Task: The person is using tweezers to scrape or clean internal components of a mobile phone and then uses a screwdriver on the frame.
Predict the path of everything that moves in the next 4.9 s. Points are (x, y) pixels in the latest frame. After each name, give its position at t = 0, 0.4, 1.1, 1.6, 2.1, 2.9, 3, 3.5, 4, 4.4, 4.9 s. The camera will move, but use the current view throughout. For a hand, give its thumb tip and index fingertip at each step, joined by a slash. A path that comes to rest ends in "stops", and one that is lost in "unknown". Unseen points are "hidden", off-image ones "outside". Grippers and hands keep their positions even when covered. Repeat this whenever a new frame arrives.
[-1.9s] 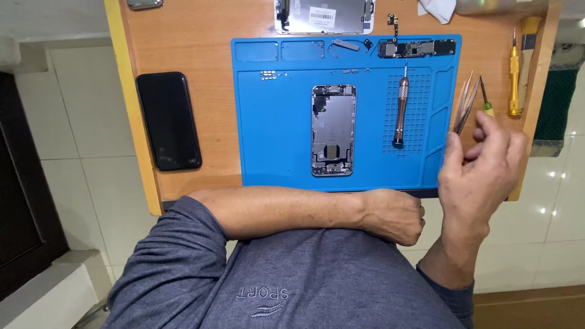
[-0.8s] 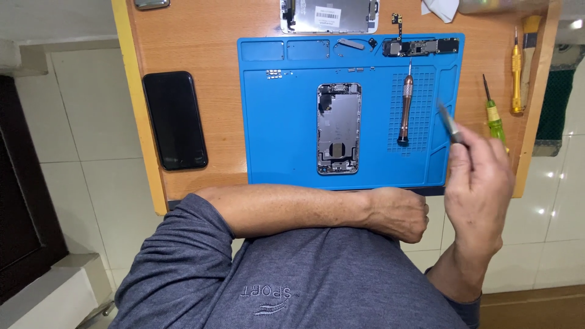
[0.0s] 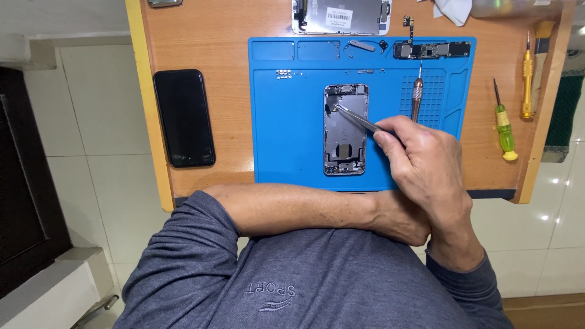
metal tweezers: (364, 122) (364, 123) (395, 118) (370, 128) (367, 127) (360, 123) (359, 122) (360, 123) (357, 117) stops
left hand: (427, 212)/(408, 218) (437, 221)/(414, 209) (328, 133)/(332, 125) (334, 108)/(331, 111) (335, 102)/(333, 104) (331, 115)/(332, 93) (331, 113)/(333, 97) (334, 101)/(333, 104) (336, 123)/(335, 91) (333, 122)/(334, 89) (334, 122)/(337, 102)
right hand: (381, 131)/(374, 130) (382, 130)/(376, 135) (408, 129)/(399, 124) (382, 133)/(370, 129) (382, 134)/(370, 132) (374, 123)/(369, 128) (374, 123)/(369, 129) (371, 123)/(370, 127) (374, 113)/(371, 128) stops

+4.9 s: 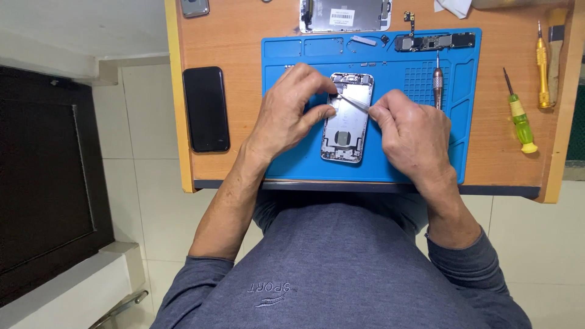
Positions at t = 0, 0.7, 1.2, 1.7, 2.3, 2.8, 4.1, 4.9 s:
metal tweezers: (362, 107) (362, 105) (365, 108) (366, 103) (372, 101) (464, 98) (459, 80) (461, 72)
small black flex cable assembly: (338, 88) (338, 88) (338, 86) (336, 86) (336, 81) (337, 76) (333, 72) (359, 29)
left hand: (337, 109)/(338, 89) (332, 106)/(329, 108) (334, 91)/(335, 91) (332, 91)/(336, 92) (333, 95)/(337, 94) (332, 95)/(333, 91) (328, 89)/(329, 91) (355, 36)/(352, 18)
right hand: (378, 98)/(380, 118) (379, 100)/(378, 119) (382, 103)/(380, 123) (383, 97)/(380, 117) (389, 101)/(385, 117) (471, 108)/(469, 106) (457, 105)/(462, 100) (366, 10)/(359, 14)

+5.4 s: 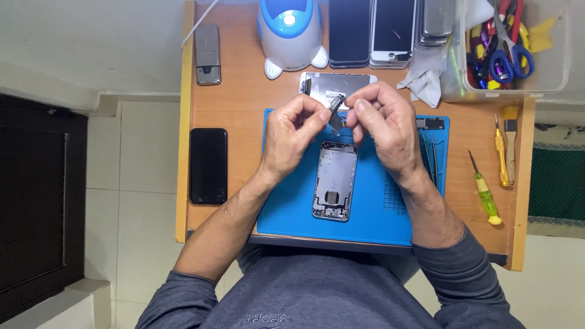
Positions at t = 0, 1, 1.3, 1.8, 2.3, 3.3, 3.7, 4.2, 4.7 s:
small black flex cable assembly: (336, 110) (330, 117) (322, 115) (334, 129) (344, 129) (336, 127) (338, 133) (340, 133) (337, 123)
left hand: (328, 112)/(327, 118) (326, 110)/(325, 115) (316, 105)/(316, 112) (332, 117)/(329, 125) (342, 129)/(341, 124) (329, 125)/(332, 126) (333, 132)/(335, 131) (335, 132)/(336, 135) (328, 122)/(331, 120)
right hand: (358, 100)/(347, 103) (383, 85)/(379, 93) (424, 72)/(416, 78) (371, 100)/(372, 89) (357, 110)/(360, 119) (347, 119)/(344, 123) (344, 124)/(342, 125) (345, 121)/(341, 125) (347, 118)/(347, 124)

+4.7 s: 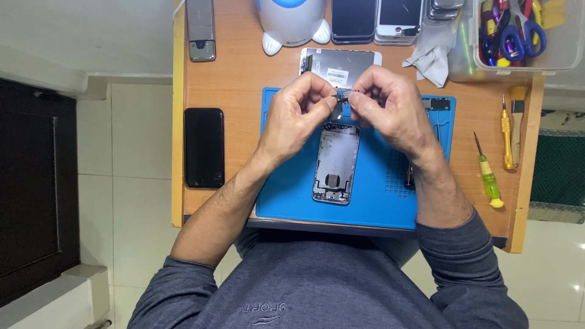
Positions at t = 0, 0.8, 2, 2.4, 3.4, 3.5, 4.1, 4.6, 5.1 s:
small black flex cable assembly: (340, 102) (336, 110) (337, 98) (336, 89) stops
left hand: (331, 101)/(334, 99) (330, 103)/(331, 102) (329, 102)/(330, 104) (321, 78)/(333, 93) (326, 85)/(325, 100) (328, 86)/(325, 100) (335, 98)/(329, 107) (334, 95)/(332, 105) (330, 93)/(333, 98)
right hand: (351, 96)/(350, 103) (346, 102)/(344, 108) (350, 104)/(340, 82) (353, 87)/(346, 91) (351, 94)/(345, 102) (351, 92)/(345, 102) (347, 104)/(340, 101) stops

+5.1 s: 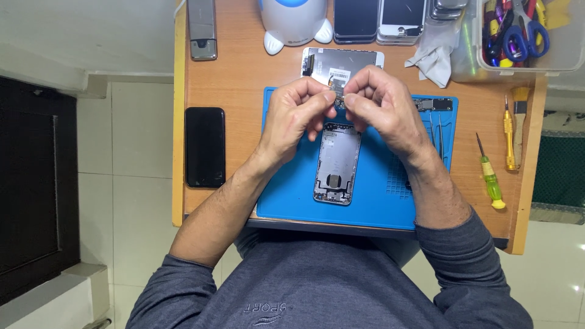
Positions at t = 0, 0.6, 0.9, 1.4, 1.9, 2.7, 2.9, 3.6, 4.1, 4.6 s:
right hand: (346, 102)/(342, 99) (347, 99)/(344, 100) (351, 94)/(344, 96) (348, 103)/(344, 101) (348, 99)/(344, 97) (356, 93)/(351, 86) (355, 96)/(348, 84) (346, 102)/(341, 98) (343, 102)/(340, 98) (351, 92)/(346, 92)

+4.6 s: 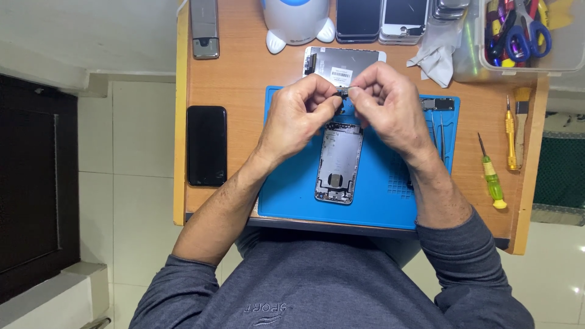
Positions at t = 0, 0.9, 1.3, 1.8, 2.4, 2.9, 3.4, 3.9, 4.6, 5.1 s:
small black flex cable assembly: (341, 97) (339, 99) (345, 93) (344, 93) (347, 98) (343, 97) (355, 85) (353, 83) (338, 93) (344, 93)
left hand: (336, 100)/(337, 99) (334, 95)/(337, 95) (329, 88)/(335, 92) (335, 96)/(336, 100) (337, 101)/(339, 107) (337, 94)/(338, 98) (336, 89)/(340, 97) (347, 100)/(343, 98) (335, 94)/(336, 97) (340, 95)/(341, 94)
right hand: (354, 91)/(348, 92) (353, 90)/(349, 94) (362, 81)/(358, 86) (360, 80)/(357, 84) (352, 87)/(349, 99) (347, 87)/(346, 96) (363, 75)/(363, 80) (361, 78)/(361, 82) (343, 97)/(341, 86) (351, 92)/(351, 90)

